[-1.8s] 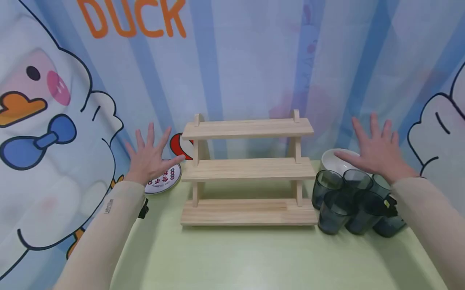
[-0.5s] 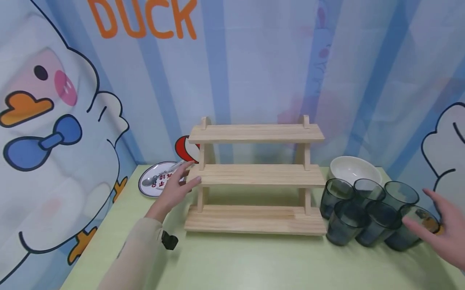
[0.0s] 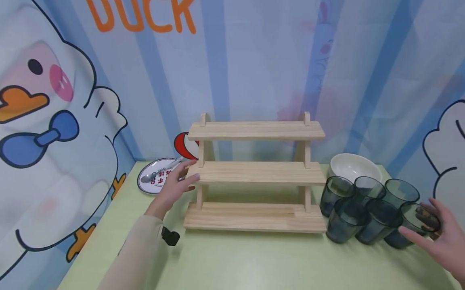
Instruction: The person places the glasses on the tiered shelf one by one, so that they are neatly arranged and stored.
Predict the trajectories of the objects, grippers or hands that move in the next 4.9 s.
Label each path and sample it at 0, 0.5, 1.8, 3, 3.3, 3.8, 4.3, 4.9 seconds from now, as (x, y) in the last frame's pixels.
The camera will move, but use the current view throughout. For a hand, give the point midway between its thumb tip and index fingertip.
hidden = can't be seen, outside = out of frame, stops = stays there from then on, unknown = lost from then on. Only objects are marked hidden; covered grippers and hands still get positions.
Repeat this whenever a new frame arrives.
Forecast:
blue-gray drinking glass: (412, 225) (412, 225) (422, 227) (384, 181) (369, 162) (324, 133) (284, 119) (257, 114)
right hand: (403, 203) (401, 207) (415, 211) unknown

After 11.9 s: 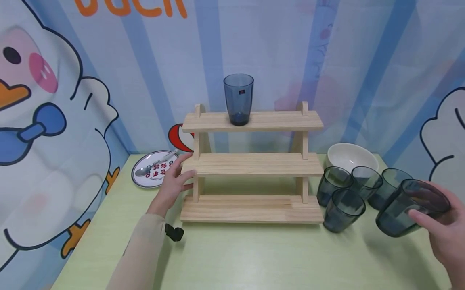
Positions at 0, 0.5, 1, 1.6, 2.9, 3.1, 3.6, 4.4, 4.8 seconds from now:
blue-gray drinking glass: (411, 208) (401, 188) (376, 165) (344, 144) (288, 108) (283, 105) (279, 102) (278, 98) (278, 98)
right hand: (398, 191) (388, 172) (364, 152) (336, 131) (282, 95) (279, 93) (273, 90) stops

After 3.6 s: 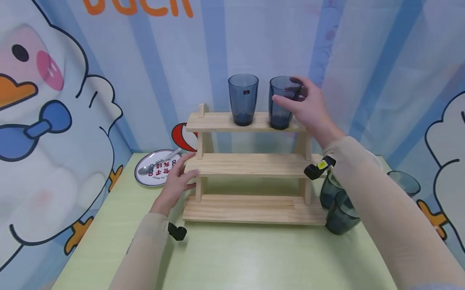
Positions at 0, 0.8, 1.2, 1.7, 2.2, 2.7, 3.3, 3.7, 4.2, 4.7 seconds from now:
right hand: (278, 90) (278, 87) (280, 88) (299, 97) (324, 112) (340, 135) (352, 169) (350, 188) (344, 196) (341, 199)

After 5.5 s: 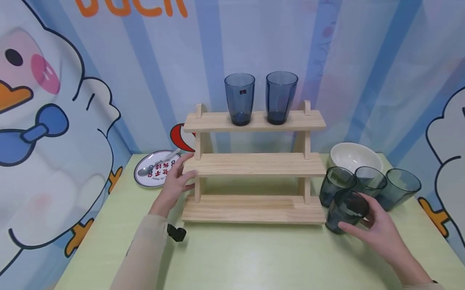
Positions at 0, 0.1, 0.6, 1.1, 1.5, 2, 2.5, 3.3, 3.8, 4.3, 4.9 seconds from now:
blue-gray drinking glass: (347, 211) (346, 212) (347, 212) (354, 217) (350, 211) (329, 191) (307, 171) (265, 148) (249, 146) (245, 146) (244, 145)
right hand: (337, 201) (336, 201) (337, 202) (343, 203) (339, 197) (320, 179) (300, 159) (260, 138) (245, 137) (242, 136) (241, 136)

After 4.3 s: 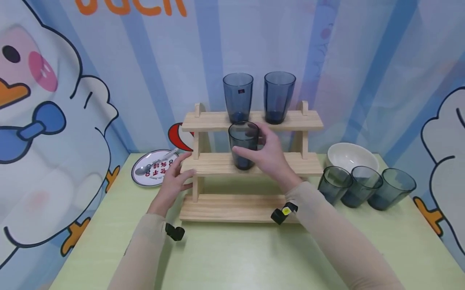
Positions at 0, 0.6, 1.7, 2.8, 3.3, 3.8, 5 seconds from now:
right hand: (240, 136) (239, 135) (239, 138) (285, 148) (318, 150) (350, 155) (390, 166)

